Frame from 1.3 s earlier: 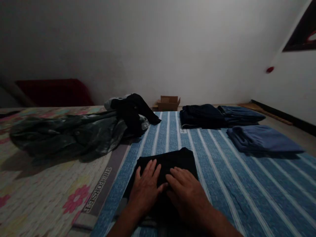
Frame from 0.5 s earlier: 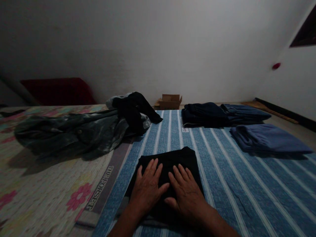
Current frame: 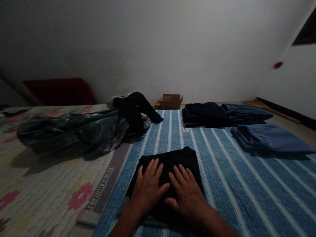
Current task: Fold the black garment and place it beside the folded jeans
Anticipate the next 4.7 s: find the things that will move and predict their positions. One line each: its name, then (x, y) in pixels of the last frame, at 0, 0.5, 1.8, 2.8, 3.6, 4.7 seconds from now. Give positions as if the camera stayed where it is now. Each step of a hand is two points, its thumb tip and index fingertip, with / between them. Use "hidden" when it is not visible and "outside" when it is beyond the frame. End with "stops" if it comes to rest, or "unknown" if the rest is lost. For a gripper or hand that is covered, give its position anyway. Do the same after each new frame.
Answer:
black garment with gray trim: (165, 185) (165, 185) (165, 185) (165, 182) (164, 177) (165, 176)

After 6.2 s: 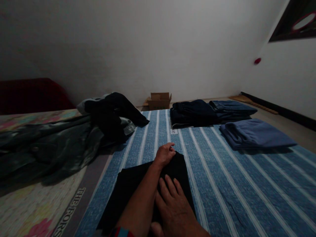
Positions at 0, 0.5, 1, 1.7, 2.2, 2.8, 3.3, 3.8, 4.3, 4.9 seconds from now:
left hand: (174, 153)/(176, 145) (174, 152)/(176, 145) (175, 151)/(176, 146) (176, 152)/(178, 148) (180, 168)/(183, 167) (168, 176)/(171, 169) (153, 187)/(152, 174) stops

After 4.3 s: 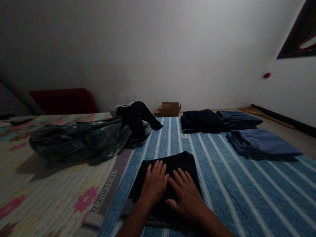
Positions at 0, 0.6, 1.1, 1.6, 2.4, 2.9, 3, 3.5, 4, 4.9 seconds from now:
left hand: (166, 174)/(167, 166) (166, 175)/(166, 166) (166, 175)/(166, 166) (166, 175)/(166, 166) (165, 175)/(166, 165) (165, 174)/(166, 166) (166, 174)/(166, 166) (166, 174)/(166, 166) (166, 174)/(166, 166) (140, 176)/(137, 172)

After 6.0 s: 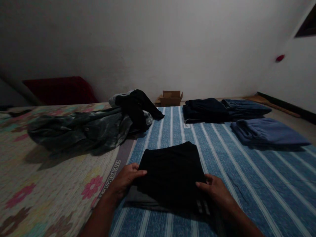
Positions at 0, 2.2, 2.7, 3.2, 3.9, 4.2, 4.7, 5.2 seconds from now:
black garment with gray trim: (170, 178) (190, 160) (257, 128) (260, 123) (265, 119) (264, 121) (262, 122) (267, 128)
right hand: (196, 184)/(194, 180) (219, 180)/(213, 165) (287, 132)/(276, 125) (285, 128)/(285, 128) (289, 125)/(288, 123) (287, 128)/(288, 127) (283, 123)/(282, 127) (293, 128)/(291, 130)

